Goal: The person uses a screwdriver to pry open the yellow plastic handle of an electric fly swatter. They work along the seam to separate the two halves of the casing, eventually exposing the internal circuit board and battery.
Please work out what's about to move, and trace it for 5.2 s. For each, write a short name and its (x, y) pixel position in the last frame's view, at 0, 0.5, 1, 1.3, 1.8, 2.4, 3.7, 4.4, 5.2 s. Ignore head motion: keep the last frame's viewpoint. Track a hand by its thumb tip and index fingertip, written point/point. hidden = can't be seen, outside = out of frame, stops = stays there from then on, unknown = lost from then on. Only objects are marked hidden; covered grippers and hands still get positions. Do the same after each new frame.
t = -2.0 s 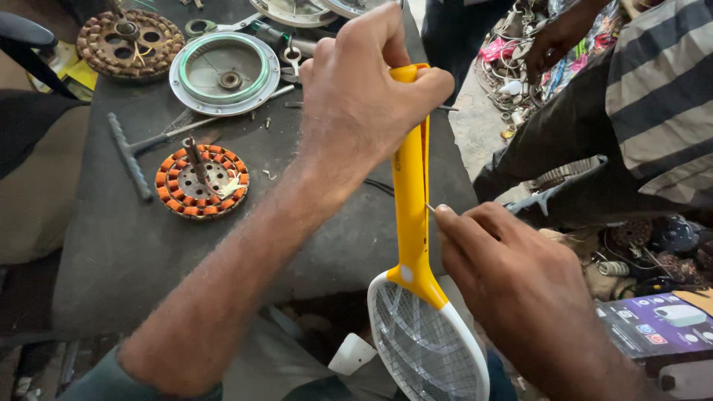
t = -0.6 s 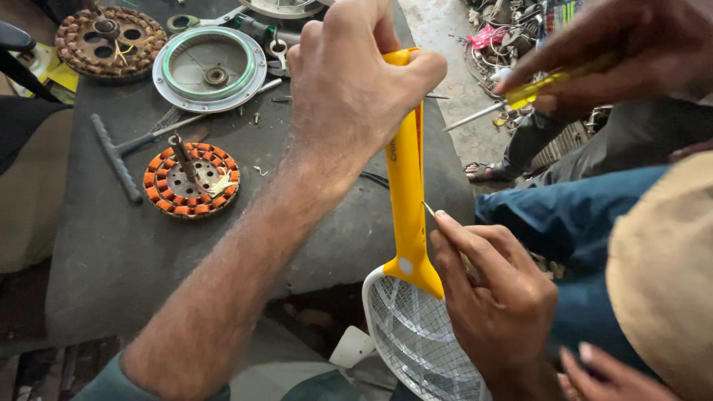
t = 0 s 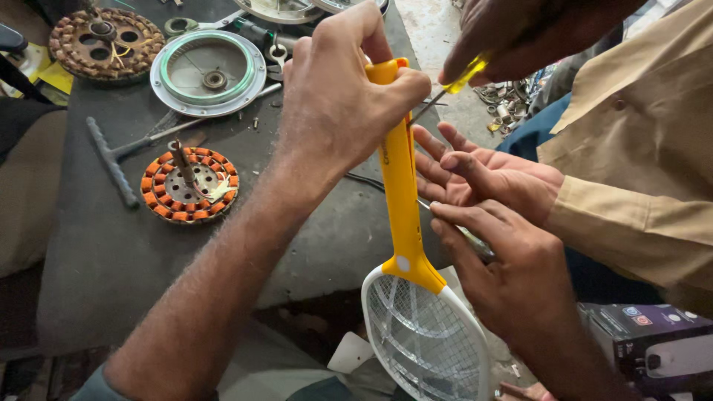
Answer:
yellow and white electric fly swatter: (408, 243) (400, 245) (398, 246) (397, 245) (397, 248) (399, 246) (395, 189) (400, 245) (409, 240)
slim clear-handled screwdriver: (470, 237) (469, 207) (462, 207) (457, 225) (416, 202) (418, 193) (450, 208) (456, 211) (437, 186)
left hand: (423, 72)/(379, 69) (414, 61)/(378, 63) (415, 65)/(375, 68) (416, 65)/(375, 70) (413, 76)/(372, 77) (416, 71)/(375, 69) (408, 63)/(382, 56) (407, 91)/(375, 71) (414, 94)/(386, 77)
right hand: (441, 230)/(441, 210) (426, 191)/(423, 164) (422, 200)/(420, 174) (427, 219)/(421, 190) (424, 226)/(422, 200) (429, 219)/(419, 193) (420, 170)/(399, 141) (424, 218)/(411, 199) (449, 197)/(420, 164)

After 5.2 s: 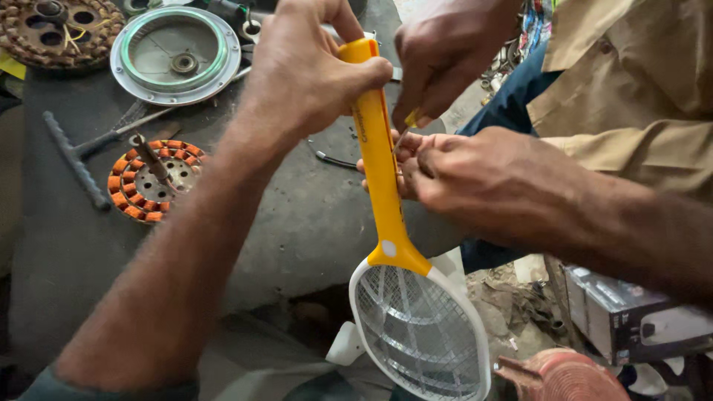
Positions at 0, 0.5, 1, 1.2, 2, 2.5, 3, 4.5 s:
yellow and white electric fly swatter: (390, 226) (395, 228) (399, 232) (398, 233) (377, 145) (394, 224) (406, 214) (412, 208)
slim clear-handled screwdriver: (417, 167) (450, 229) (453, 238) (451, 238) (439, 209) (432, 193) (468, 189) (425, 165)
left hand: (386, 67)/(354, 50) (390, 69)/(357, 56) (398, 66)/(361, 49) (394, 67)/(357, 52) (396, 55)/(353, 47) (392, 66)/(361, 51) (409, 54)/(382, 41) (413, 54)/(398, 55)
right hand: (430, 179)/(398, 145) (425, 228)/(430, 205) (420, 227)/(424, 209) (423, 231)/(424, 210) unknown

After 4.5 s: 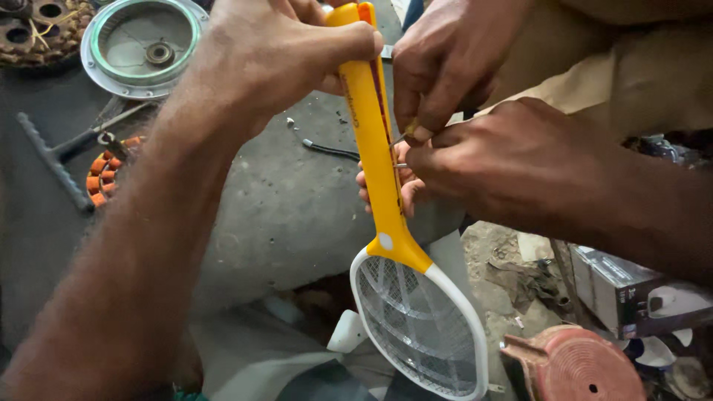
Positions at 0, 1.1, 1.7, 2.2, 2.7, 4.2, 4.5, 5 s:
yellow and white electric fly swatter: (389, 219) (411, 213) (412, 217) (417, 216) (412, 221) (412, 215) (412, 214) (413, 220)
slim clear-handled screwdriver: (403, 166) (495, 234) (460, 265) (463, 265) (468, 244) (486, 296) (484, 285) (463, 272)
left hand: (371, 41)/(358, 42) (362, 61)/(378, 53) (362, 68)/(366, 66) (359, 63)/(375, 62) (374, 50)/(377, 46) (390, 55)/(376, 51) (383, 49)/(370, 43) (388, 50)/(372, 42)
right hand: (427, 185)/(401, 160) (474, 248)/(474, 210) (443, 265)/(438, 239) (441, 264)/(438, 239) (445, 253)/(437, 225) (457, 298)/(445, 280) (455, 289)/(445, 265) (441, 268)/(436, 247)

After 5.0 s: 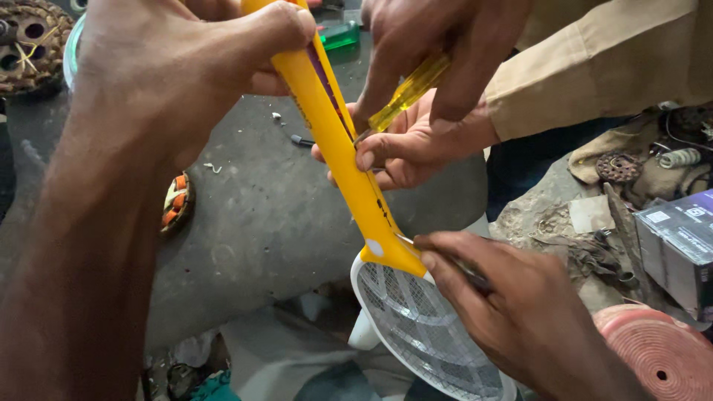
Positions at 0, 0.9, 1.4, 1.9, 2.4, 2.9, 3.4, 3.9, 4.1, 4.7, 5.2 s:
yellow and white electric fly swatter: (375, 223) (373, 224) (372, 222) (361, 227) (356, 234) (346, 238) (348, 230) (355, 224) (358, 221) (342, 240) (340, 249)
slim clear-handled screwdriver: (459, 268) (404, 228) (438, 219) (402, 268) (371, 283) (427, 255) (427, 222) (408, 253) (388, 237) (413, 299) (412, 284)
left hand: (301, 17)/(286, 9) (299, 21)/(283, 5) (290, 24)/(261, 4) (280, 17)/(249, 4) (280, 16)/(250, 2) (268, 33)/(258, 8) (269, 45)/(267, 42) unknown
right hand: (431, 267)/(428, 240) (425, 260)/(413, 226) (425, 242)/(407, 216) (377, 298)/(394, 254) (342, 293)/(373, 264) (396, 292)/(391, 261) (403, 264)/(393, 252) (436, 294)/(400, 231) (433, 288)/(405, 236) (395, 304)/(391, 258) (401, 301)/(388, 264)

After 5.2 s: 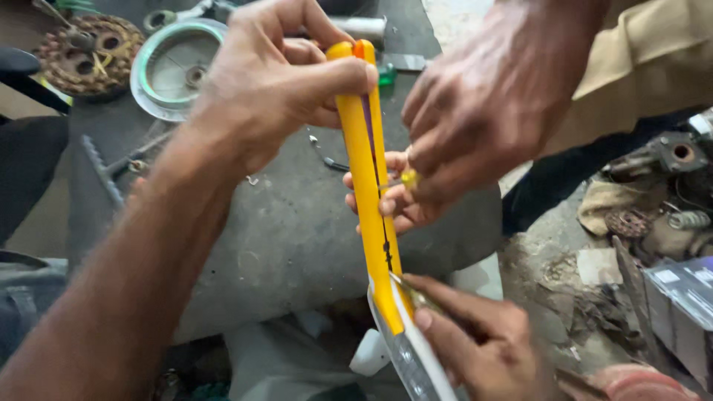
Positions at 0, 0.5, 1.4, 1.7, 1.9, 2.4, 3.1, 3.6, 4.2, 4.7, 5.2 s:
yellow and white electric fly swatter: (383, 262) (384, 264) (382, 247) (376, 242) (371, 242) (377, 255) (376, 253) (377, 253) (386, 280) (368, 251) (364, 251)
slim clear-handled screwdriver: (437, 309) (433, 331) (432, 324) (404, 336) (387, 343) (416, 317) (413, 323) (385, 350) (375, 358) (371, 356) (422, 331)
left hand: (366, 72)/(349, 54) (348, 74)/(326, 62) (320, 75)/(297, 56) (302, 81)/(285, 56) (293, 87)/(273, 58) (310, 86)/(294, 63) (314, 87)/(299, 61) (309, 90)/(300, 61) (299, 91)/(291, 62) (289, 81)/(284, 54) (300, 85)/(293, 62)
right hand: (426, 323)/(415, 287) (417, 329)/(411, 285) (422, 335)/(419, 298) (396, 317)/(382, 306) (398, 343)/(378, 318) (385, 167)/(370, 195) (363, 287)/(325, 271) (389, 350)/(375, 317) (375, 340)/(363, 333) (368, 339)/(352, 336) (419, 341)/(411, 320)

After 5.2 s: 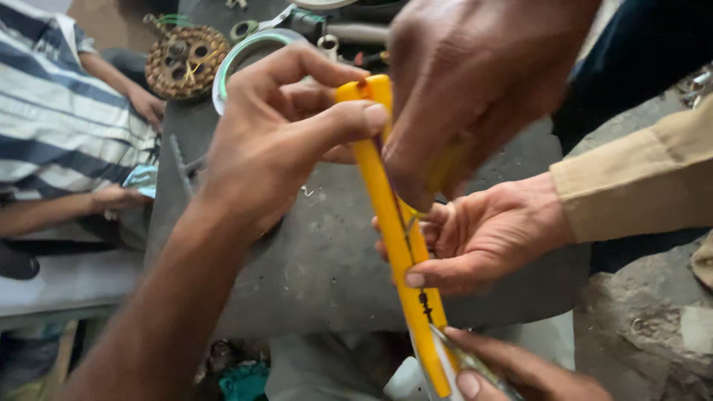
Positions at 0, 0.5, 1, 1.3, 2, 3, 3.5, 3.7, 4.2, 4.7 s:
yellow and white electric fly swatter: (421, 303) (369, 321) (341, 317) (359, 308) (347, 294) (414, 279) (410, 283) (408, 286) (403, 291) (436, 305)
slim clear-handled screwdriver: (477, 368) (530, 349) (545, 342) (545, 337) (513, 340) (497, 307) (488, 305) (489, 302) (486, 328) (536, 390)
left hand: (369, 113)/(364, 84) (330, 123)/(324, 98) (299, 136)/(299, 104) (322, 120)/(319, 107) (302, 129)/(324, 106) (362, 113)/(382, 106) unknown
right hand: (472, 378)/(466, 352) (530, 363)/(523, 334) (546, 351)/(545, 321) (548, 347)/(546, 319) (517, 357)/(510, 318) (507, 321)/(492, 298) (497, 321)/(478, 297) (495, 315)/(477, 292) (493, 356)/(487, 316) (519, 395)/(523, 345)

